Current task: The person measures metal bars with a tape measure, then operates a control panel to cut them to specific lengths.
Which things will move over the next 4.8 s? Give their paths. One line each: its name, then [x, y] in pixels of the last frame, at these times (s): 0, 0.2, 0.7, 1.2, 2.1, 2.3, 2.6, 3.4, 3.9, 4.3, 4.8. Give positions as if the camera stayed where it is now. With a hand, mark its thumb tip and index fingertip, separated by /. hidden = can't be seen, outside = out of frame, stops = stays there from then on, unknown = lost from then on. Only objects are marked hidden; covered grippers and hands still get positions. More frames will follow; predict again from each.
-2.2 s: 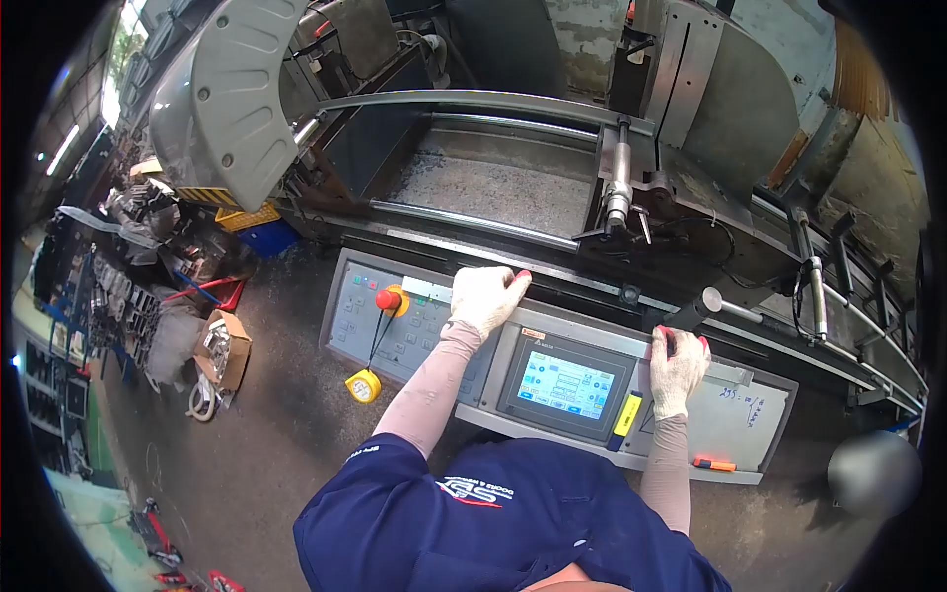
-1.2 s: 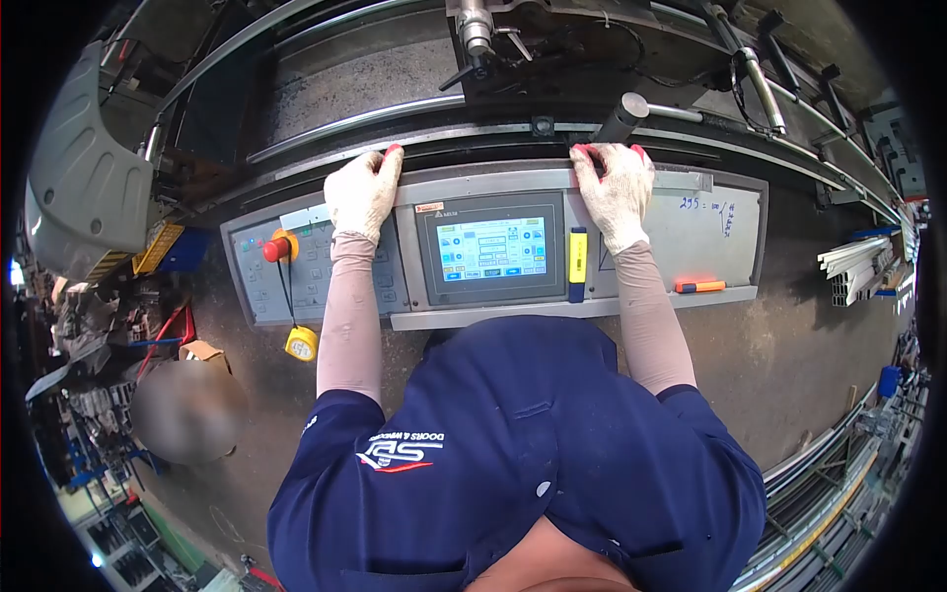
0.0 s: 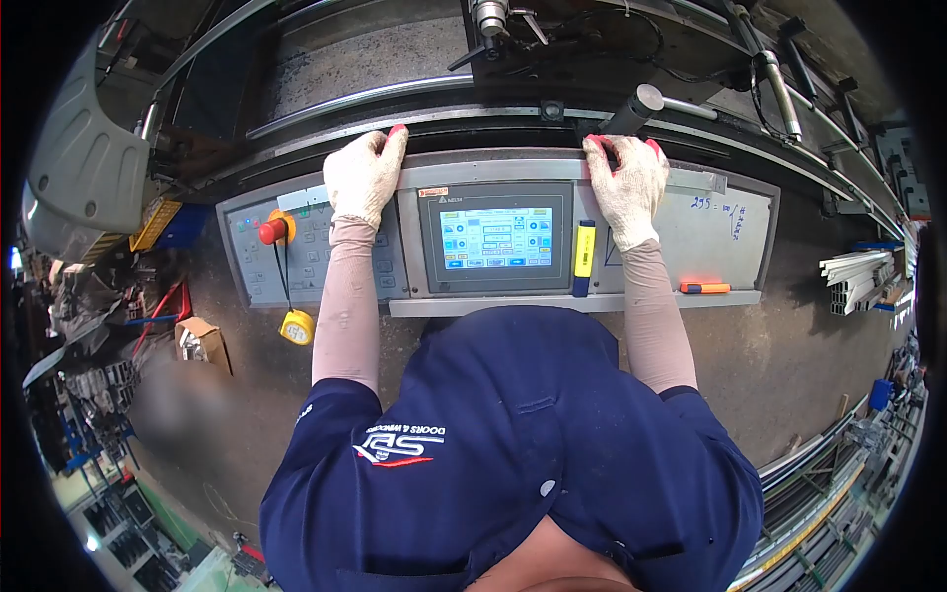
pair of red and white work gloves: hidden hidden hidden hidden hidden hidden hidden hidden [534, 152] [453, 52] [551, 106]
left hand: [405, 132]/[389, 149] [406, 132]/[388, 149] [423, 131]/[402, 116] [545, 215]/[540, 243] [471, 139]/[448, 149] [469, 141]/[446, 148] [520, 138]/[547, 122] [579, 94]/[615, 80] [475, 45]/[494, 64] [413, 1]/[445, 25] [510, 26]/[526, 36]
right hand: [588, 147]/[603, 145] [588, 148]/[603, 145] [666, 170]/[621, 113] [607, 180]/[538, 156] [560, 143]/[574, 144] [560, 143]/[574, 144] [570, 128]/[551, 108] [759, 124]/[694, 70] [556, 183]/[540, 117] [618, 257]/[604, 193] [634, 182]/[628, 164]

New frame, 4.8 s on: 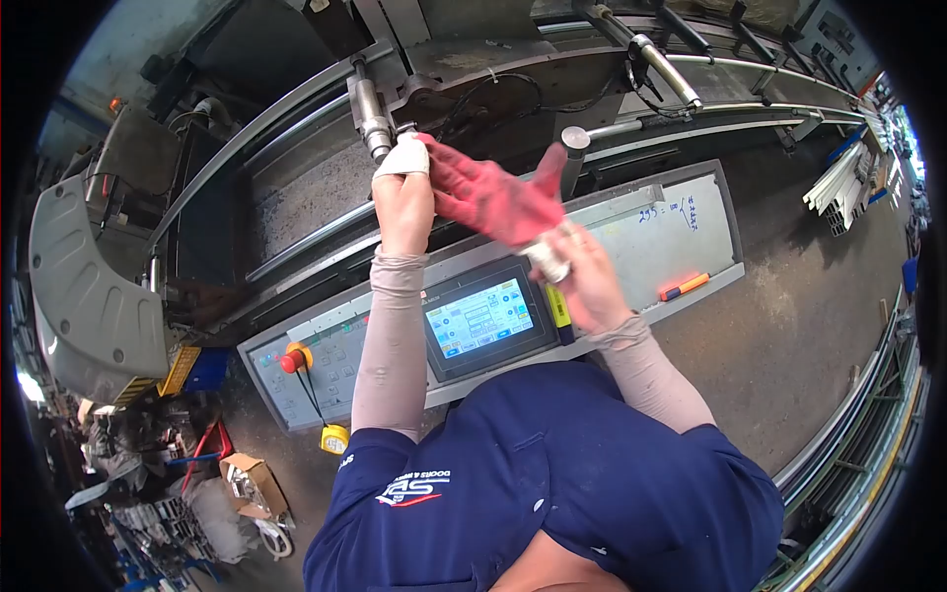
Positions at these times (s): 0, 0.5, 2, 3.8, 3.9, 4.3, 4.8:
pair of red and white work gloves: [481, 192] [540, 197] [666, 237] stops
left hand: [415, 146]/[432, 148] [562, 217]/[574, 197] [477, 456]/[465, 398] unknown
right hand: [559, 232]/[552, 218] [573, 213]/[574, 187] [597, 384]/[581, 356] unknown

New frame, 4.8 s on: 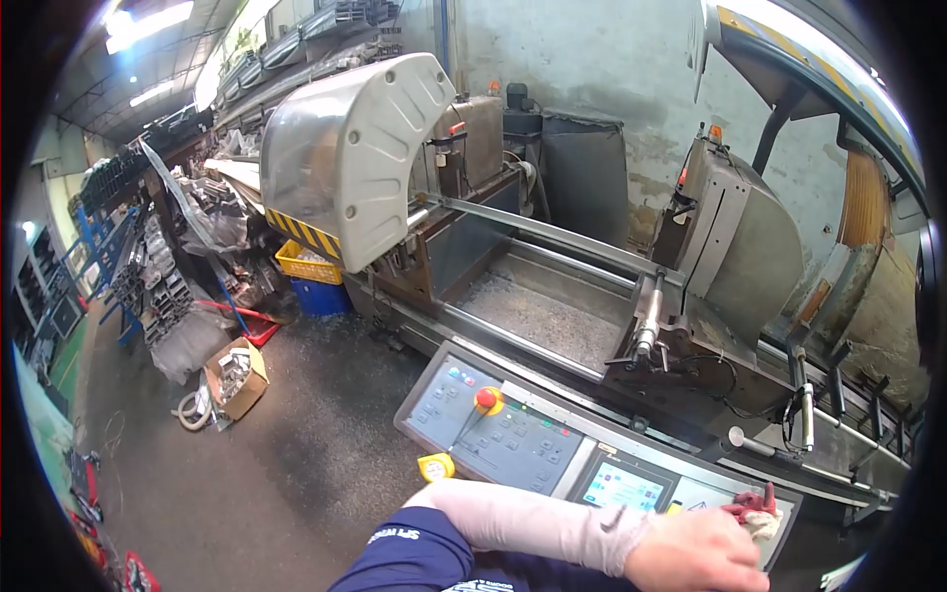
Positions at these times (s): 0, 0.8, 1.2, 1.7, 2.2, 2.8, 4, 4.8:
left hand: outside/[747, 580] outside outside outside outside outside [476, 589]/[492, 589] [407, 550]/[409, 548]
right hand: [540, 502]/[529, 491] [451, 515]/[446, 503] [445, 519]/[441, 507] [439, 514]/[435, 501] [436, 512]/[432, 499] [437, 511]/[433, 499] [437, 532]/[433, 522] outside

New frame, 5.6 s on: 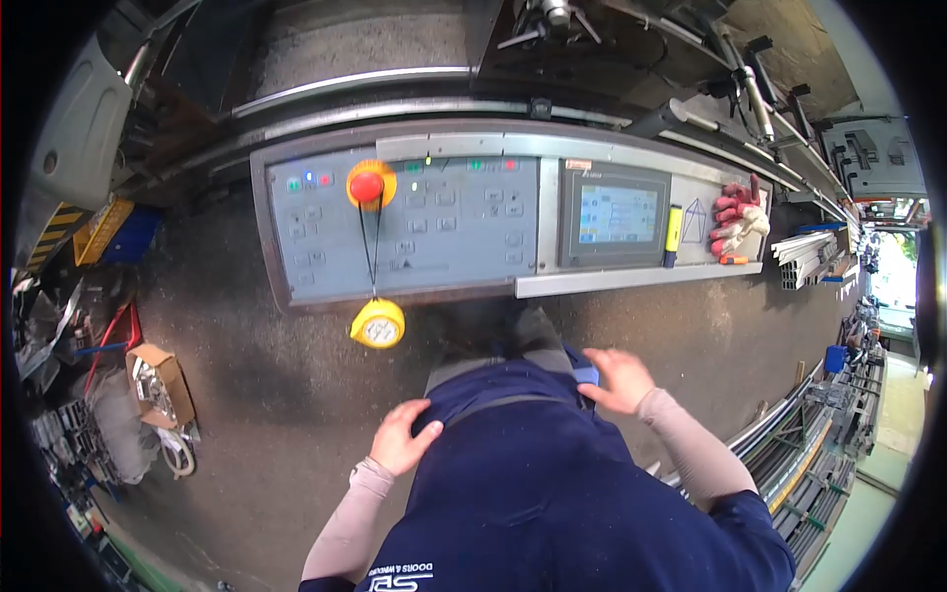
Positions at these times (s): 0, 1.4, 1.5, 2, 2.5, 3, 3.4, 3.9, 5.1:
left hand: [435, 427]/[427, 405] [534, 445]/[522, 432] [547, 437]/[535, 426] [573, 461]/[567, 451] [567, 468]/[563, 456] [508, 455]/[500, 439] [439, 409]/[429, 408] [523, 366]/[525, 361] [495, 358]/[490, 357]
right hand: [580, 394]/[582, 365] [594, 349]/[590, 341] [599, 345]/[595, 339] [641, 360]/[633, 357] [648, 372]/[640, 367] [603, 353]/[587, 352] [542, 319]/[541, 312] [535, 323]/[538, 320] [558, 321]/[561, 318]

